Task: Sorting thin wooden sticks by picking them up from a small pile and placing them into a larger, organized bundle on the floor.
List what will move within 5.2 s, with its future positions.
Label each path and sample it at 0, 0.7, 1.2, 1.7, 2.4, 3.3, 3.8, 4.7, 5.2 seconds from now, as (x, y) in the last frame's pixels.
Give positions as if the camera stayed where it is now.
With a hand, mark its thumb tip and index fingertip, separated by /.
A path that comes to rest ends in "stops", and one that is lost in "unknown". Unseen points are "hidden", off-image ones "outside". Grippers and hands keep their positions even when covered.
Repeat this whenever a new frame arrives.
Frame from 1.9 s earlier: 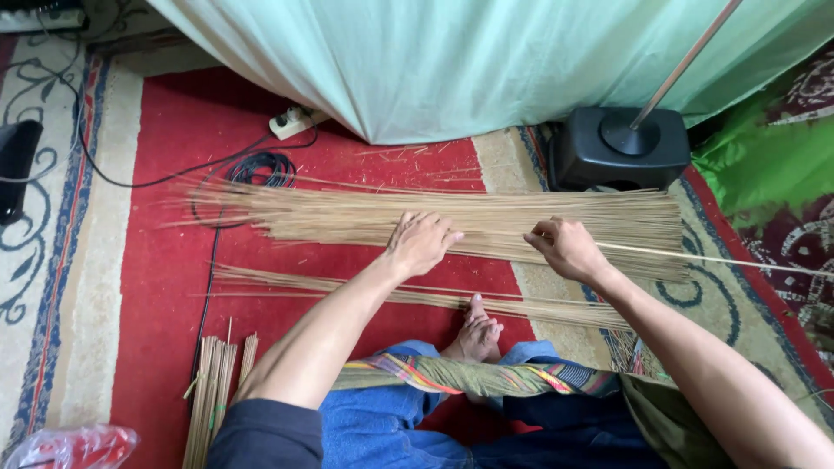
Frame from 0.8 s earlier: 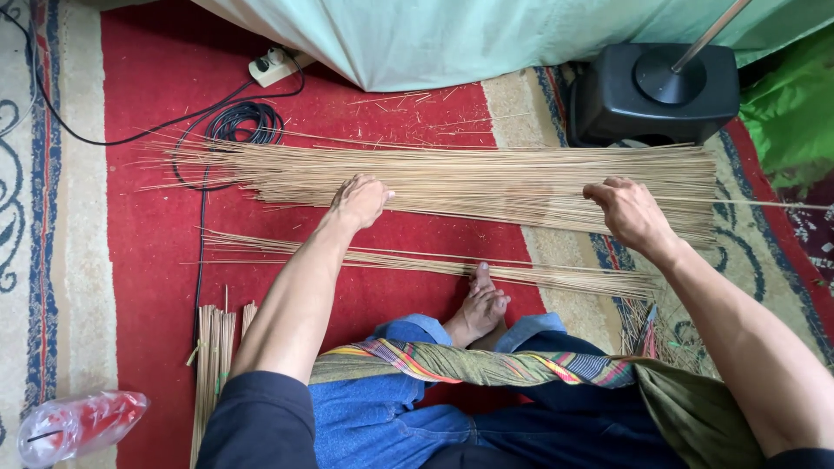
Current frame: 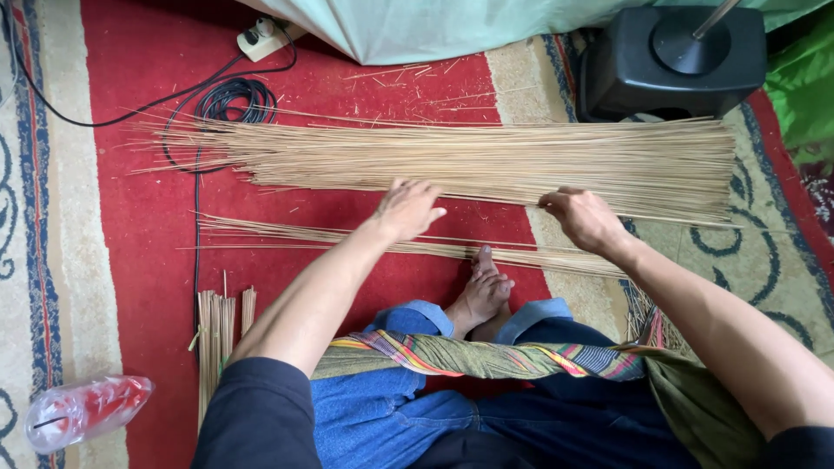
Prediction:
long thin wooden stick: (476, 201) (465, 225) (457, 220) (454, 226) hidden hidden hidden hidden hidden
long thin wooden stick: hidden hidden hidden (481, 186) (462, 204) (529, 216) (533, 233) (491, 209) (454, 216)
left hand: (441, 209)/(439, 192) (433, 222)/(437, 218) (428, 215)/(436, 208) (407, 218)/(424, 187) (416, 204)/(421, 201) (420, 201)/(422, 203) (447, 216)/(448, 217) (387, 199)/(392, 204) (374, 200)/(373, 213)
right hand: (546, 209)/(540, 205) (522, 229)/(509, 224) (516, 224)/(512, 220) (527, 204)/(528, 196) (532, 209)/(535, 204) (615, 226)/(606, 234) (612, 240)/(608, 242) (590, 224)/(589, 223) (567, 234)/(554, 230)

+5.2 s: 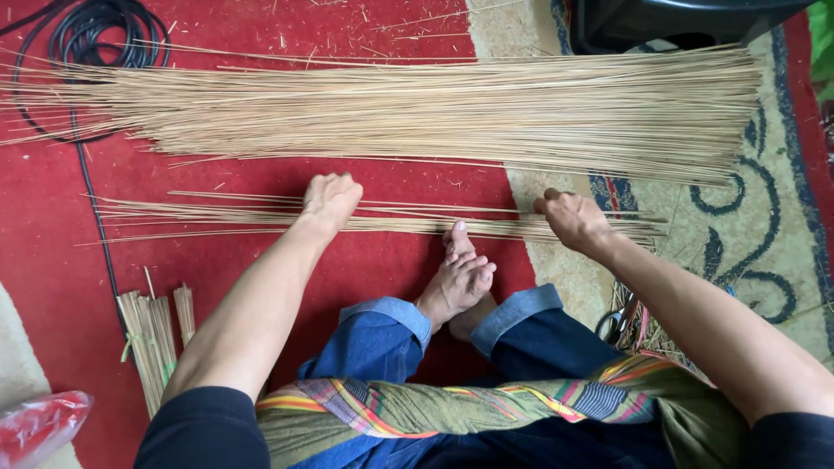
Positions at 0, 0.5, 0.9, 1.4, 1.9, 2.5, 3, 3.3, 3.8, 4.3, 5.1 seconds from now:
long thin wooden stick: (424, 205) (423, 208) (418, 221) hidden hidden hidden hidden hidden hidden hidden hidden
long thin wooden stick: hidden hidden (454, 176) (449, 195) (470, 200) (509, 241) (502, 229) (506, 264) (498, 236) (500, 243) (487, 250)
left hand: (330, 185)/(331, 201) (357, 197)/(361, 202) (367, 209)/(383, 175) (367, 198)/(377, 185) (357, 197)/(369, 200) (365, 245)/(378, 239) (341, 252)/(359, 241) (415, 269)/(430, 264) (363, 231)/(385, 222) (352, 249)/(371, 244) (435, 251)/(446, 239)
right hand: (553, 218)/(538, 214) (533, 218)/(534, 207) (531, 202)/(525, 188) (538, 203)/(534, 192) (546, 212)/(548, 213) (561, 256)/(560, 249) (583, 241)/(583, 230) (541, 280)/(537, 264) (585, 260)/(575, 245) (573, 267)/(542, 245) (525, 274)/(510, 258)

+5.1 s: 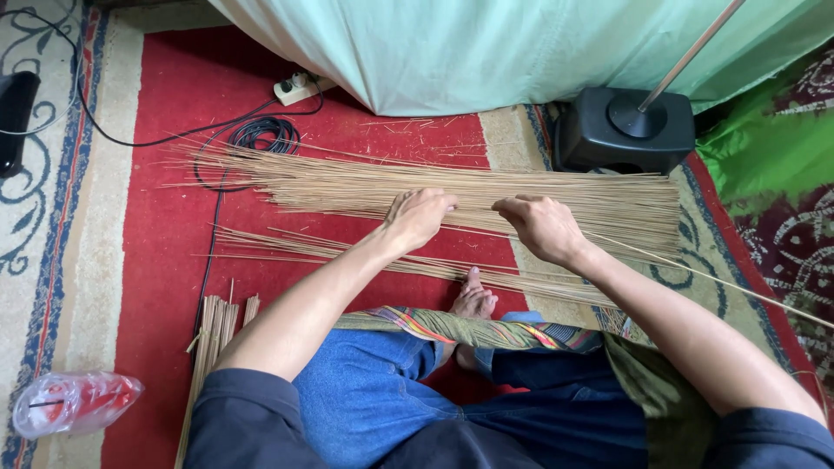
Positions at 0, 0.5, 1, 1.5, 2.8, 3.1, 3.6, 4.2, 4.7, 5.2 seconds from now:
long thin wooden stick: (482, 205) (485, 190) (480, 171) (476, 182) (462, 167) (427, 180) (430, 172) (443, 216) (442, 213) (443, 150)
left hand: (449, 205)/(456, 207) (446, 193)/(449, 181) (432, 182)/(439, 178) (433, 186)/(444, 182) (466, 202)/(468, 196) (488, 218)/(487, 189) (474, 186)/(478, 181) (482, 197)/(495, 190) (487, 204)/(498, 190) (488, 207)/(503, 184)
right hand: (505, 210)/(496, 208) (526, 196)/(517, 192) (540, 186)/(538, 183) (526, 194)/(521, 191) (542, 185)/(531, 183) (532, 189)/(517, 187) (529, 204)/(508, 196) (539, 188)/(530, 185) (546, 180)/(537, 176) (546, 190)/(540, 185)

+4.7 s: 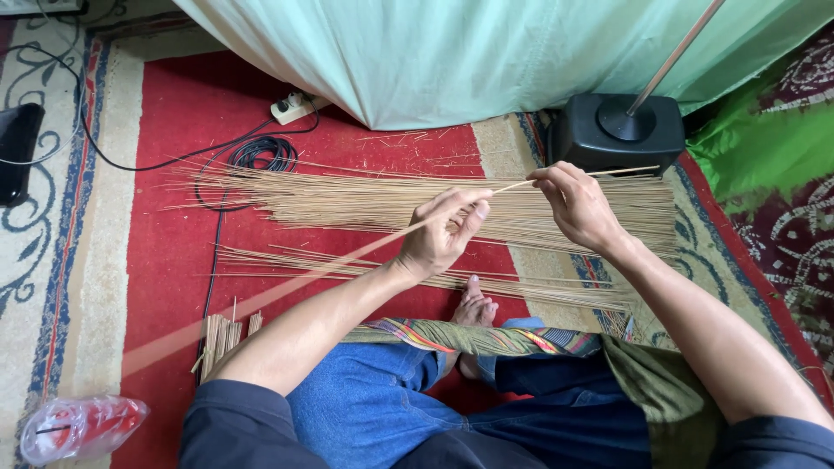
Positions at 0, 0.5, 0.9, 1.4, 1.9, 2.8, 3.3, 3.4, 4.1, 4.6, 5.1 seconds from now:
long thin wooden stick: (437, 219) (436, 157) (440, 189) (429, 189) (419, 196) (388, 199) (377, 199) (378, 201) (418, 223) (432, 226) (440, 213)
left hand: (481, 208)/(491, 195) (482, 211)/(496, 188) (489, 213)/(491, 196) (465, 199)/(469, 196) (455, 209)/(459, 203) (438, 209)/(443, 213) (428, 208)/(426, 217) (427, 210)/(425, 218) (438, 225)/(443, 229) (440, 223)/(444, 231) (407, 216)/(417, 217)
right hand: (538, 183)/(529, 180) (539, 193)/(533, 189) (520, 213)/(511, 212) (525, 214)/(518, 198) (513, 217)/(508, 213) (528, 223)/(510, 223) (534, 224)/(527, 228) (532, 224)/(525, 227) (512, 239)/(512, 239) (502, 222)/(500, 229) (511, 218)/(506, 222)

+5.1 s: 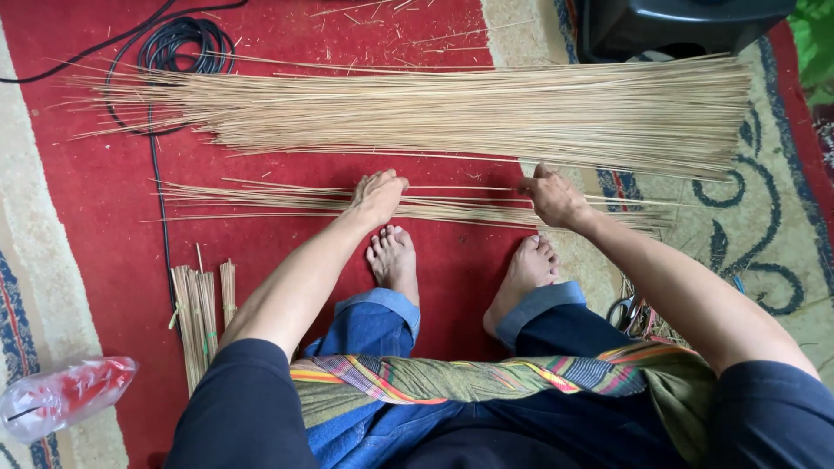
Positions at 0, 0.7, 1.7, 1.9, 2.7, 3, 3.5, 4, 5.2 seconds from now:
long thin wooden stick: hidden (467, 158) (462, 189) (465, 184) (518, 312) (514, 332) (504, 309) (534, 369) (528, 357)
left hand: (394, 194)/(408, 190) (403, 193)/(405, 163) (392, 183)/(394, 186) (380, 178)/(383, 180) (375, 298)/(368, 306) (382, 333)/(379, 340) (394, 318)/(394, 317) (401, 360)/(386, 369) (401, 369)/(406, 362)
right hand: (527, 193)/(521, 195) (512, 185)/(513, 168) (531, 196)/(527, 199) (538, 200)/(538, 200) (623, 337)/(637, 336) (636, 342)/(631, 329) (600, 312)/(597, 304) (614, 383)/(610, 379) (624, 366)/(624, 364)

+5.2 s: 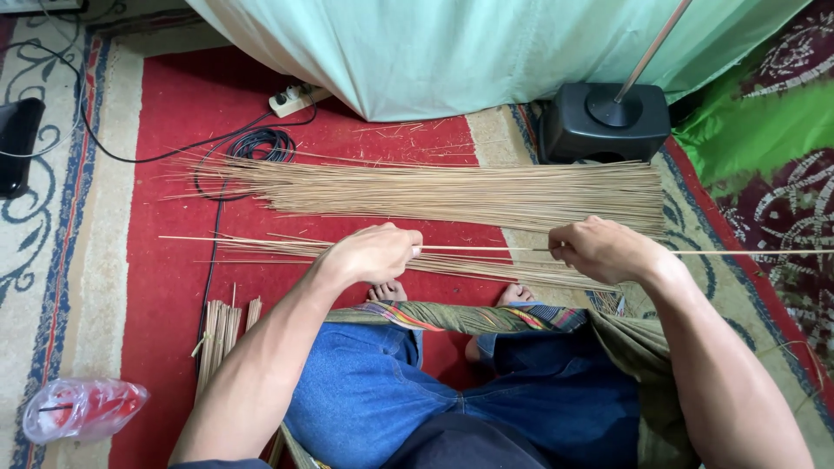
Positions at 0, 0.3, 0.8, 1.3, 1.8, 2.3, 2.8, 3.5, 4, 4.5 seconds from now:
long thin wooden stick: (495, 249) (501, 253) (502, 237) (501, 220) (495, 218) (492, 220) (487, 213) (483, 232) (451, 203) (427, 199)
left hand: (410, 252)/(413, 262) (418, 246)/(424, 260) (402, 227)/(413, 238) (389, 213)/(391, 223) (394, 210)/(386, 210) (392, 208)/(384, 208) (392, 207)/(385, 204) (427, 224)/(440, 224) (445, 217)/(445, 194) (405, 204)/(416, 205)
right hand: (557, 251)/(561, 261) (535, 260)/(539, 270) (547, 247)/(554, 262) (568, 238)/(562, 238) (567, 233)/(571, 241) (570, 237)/(574, 246) (575, 235)/(572, 238) (543, 243)/(540, 244) (527, 215)/(527, 218) (519, 212)/(520, 215)

